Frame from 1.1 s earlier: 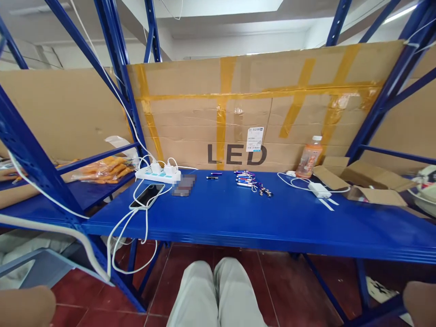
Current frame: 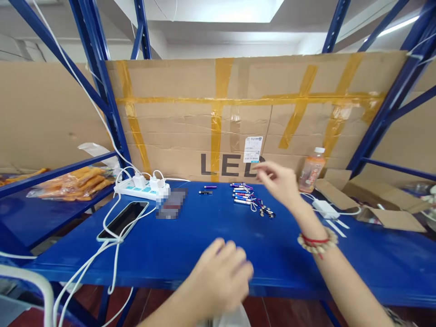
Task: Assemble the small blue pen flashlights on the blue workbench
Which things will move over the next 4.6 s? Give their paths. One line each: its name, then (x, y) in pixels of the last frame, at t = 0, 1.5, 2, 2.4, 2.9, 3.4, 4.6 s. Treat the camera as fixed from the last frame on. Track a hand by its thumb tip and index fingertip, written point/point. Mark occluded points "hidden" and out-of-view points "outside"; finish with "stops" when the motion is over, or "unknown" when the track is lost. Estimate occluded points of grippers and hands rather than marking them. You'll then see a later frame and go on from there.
black pen flashlight barrel: (205, 193) (231, 210) (232, 210) (231, 208) (233, 205) stops
right hand: (260, 172)/(254, 170) (270, 200)/(268, 201) (268, 202)/(266, 202) (268, 204)/(267, 203) (241, 197)/(240, 197) (238, 206)/(237, 207) (263, 203)/(263, 203)

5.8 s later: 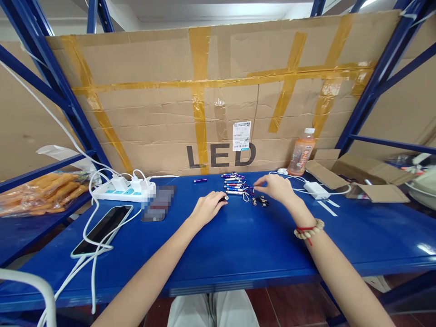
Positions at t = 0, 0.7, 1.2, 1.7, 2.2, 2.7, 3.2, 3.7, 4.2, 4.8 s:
black pen flashlight barrel: (223, 198) (224, 199) (223, 198) (225, 199) (224, 195) (223, 199) (221, 199) (225, 196) (220, 188) (225, 194)
silver button battery: hidden hidden (254, 192) (236, 187) (230, 189) hidden hidden hidden hidden hidden
left hand: (226, 202)/(225, 199) (226, 202)/(226, 199) (225, 201)/(225, 199) (226, 202)/(227, 196) (225, 199)/(227, 194) (228, 202)/(225, 199) (225, 198)/(226, 199) (226, 198)/(231, 194) (221, 190)/(225, 187) (224, 194)/(229, 194)
right hand: (255, 188)/(254, 187) (256, 186)/(257, 188) (255, 192)/(255, 193) (236, 189)/(235, 188) (233, 189)/(232, 191) (253, 201)/(252, 200) (236, 184)/(234, 185) (229, 196)/(229, 195) (241, 175)/(242, 176) (228, 194)/(228, 193)

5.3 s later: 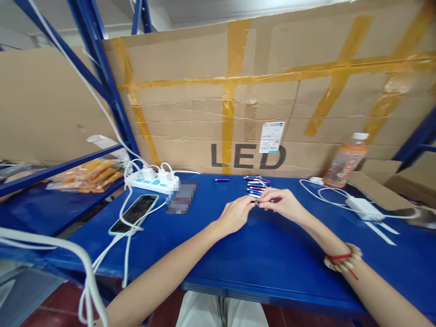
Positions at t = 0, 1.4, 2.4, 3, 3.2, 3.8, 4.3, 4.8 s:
left hand: (253, 203)/(260, 204) (248, 209)/(252, 205) (252, 204)/(250, 206) (254, 206)/(259, 201) (253, 208)/(258, 200) (251, 204)/(255, 204) (253, 206)/(257, 203) (255, 201)/(256, 200)
right hand: (258, 205)/(259, 205) (254, 208)/(262, 211) (253, 200)/(257, 207) (255, 206)/(258, 207) (254, 207)/(257, 209) (251, 203)/(257, 209) (253, 203)/(257, 208) (253, 196)/(258, 205)

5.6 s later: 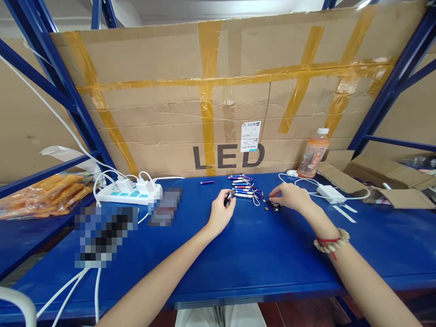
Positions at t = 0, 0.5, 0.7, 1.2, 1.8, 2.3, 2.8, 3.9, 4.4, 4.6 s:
black flashlight end cap: hidden hidden hidden hidden hidden (267, 195) (253, 190) (237, 202) (240, 192) (238, 192)
left hand: (235, 197)/(234, 193) (233, 196)/(235, 191) (232, 196)/(235, 192) (232, 196)/(235, 193) (232, 196)/(234, 193) (232, 196)/(234, 193) (232, 193)/(232, 201) (234, 197)/(230, 203) (234, 196)/(234, 198) (238, 198)/(238, 205)
right hand: (272, 199)/(270, 198) (271, 200)/(269, 200) (272, 197)/(269, 197) (274, 202)/(271, 200) (269, 203)/(270, 199) (269, 199)/(268, 196) (252, 187)/(251, 187) (238, 204)/(240, 209) (243, 192)/(237, 190) (241, 194)/(234, 191)

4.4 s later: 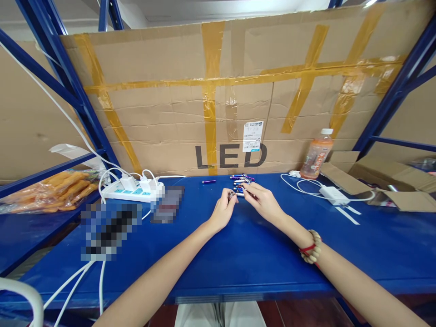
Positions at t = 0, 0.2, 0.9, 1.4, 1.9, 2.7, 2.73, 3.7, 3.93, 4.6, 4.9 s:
black pen flashlight barrel: (230, 195) (232, 197) (229, 198) (232, 204) (232, 204) (246, 199) (247, 198) (251, 198) stops
blue pen flashlight barrel: (209, 182) (209, 182) (209, 182) (209, 182) (209, 182) (209, 182) (209, 182) (224, 189) (229, 191) (241, 200) (240, 201)
black flashlight end cap: (241, 191) (239, 191) (239, 191) (243, 204) (240, 204) (250, 199) (250, 199) (251, 198) (251, 198) hidden hidden
silver button battery: hidden hidden hidden hidden hidden hidden hidden hidden (266, 198) (246, 198) (245, 200)
left hand: (236, 195)/(236, 197) (239, 197)/(239, 204) (236, 198)/(235, 191) (233, 206)/(236, 203) (229, 203)/(231, 192) (211, 194)/(218, 186) (211, 193)/(218, 185) (215, 191)/(219, 192) (225, 195)/(227, 193) (242, 203)/(245, 198) (241, 203)/(243, 199)
right hand: (245, 191)/(238, 189) (243, 193)/(235, 190) (242, 194)/(235, 189) (249, 205)/(244, 204) (241, 203)/(237, 202) (254, 200)/(250, 200) (254, 201)/(251, 200) (270, 196)/(266, 195) (269, 198)/(266, 198) (246, 197)/(246, 198) (245, 200)/(244, 200)

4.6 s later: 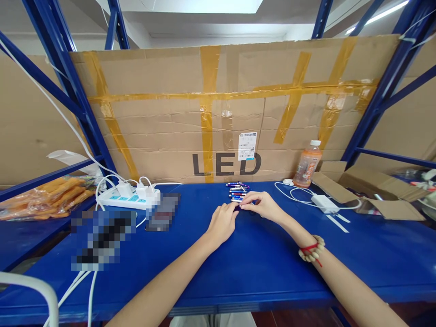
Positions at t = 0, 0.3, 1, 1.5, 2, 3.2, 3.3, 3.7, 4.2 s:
silver button battery: hidden hidden hidden (261, 210) (243, 203) (244, 206) (243, 207) (241, 211) hidden
right hand: (240, 205)/(240, 206) (239, 208)/(238, 208) (260, 204)/(258, 204) (263, 209)/(263, 209) (243, 202)/(244, 203) (248, 207)/(245, 204) (246, 209)/(242, 204) (243, 213)/(241, 212) (264, 215)/(266, 212)

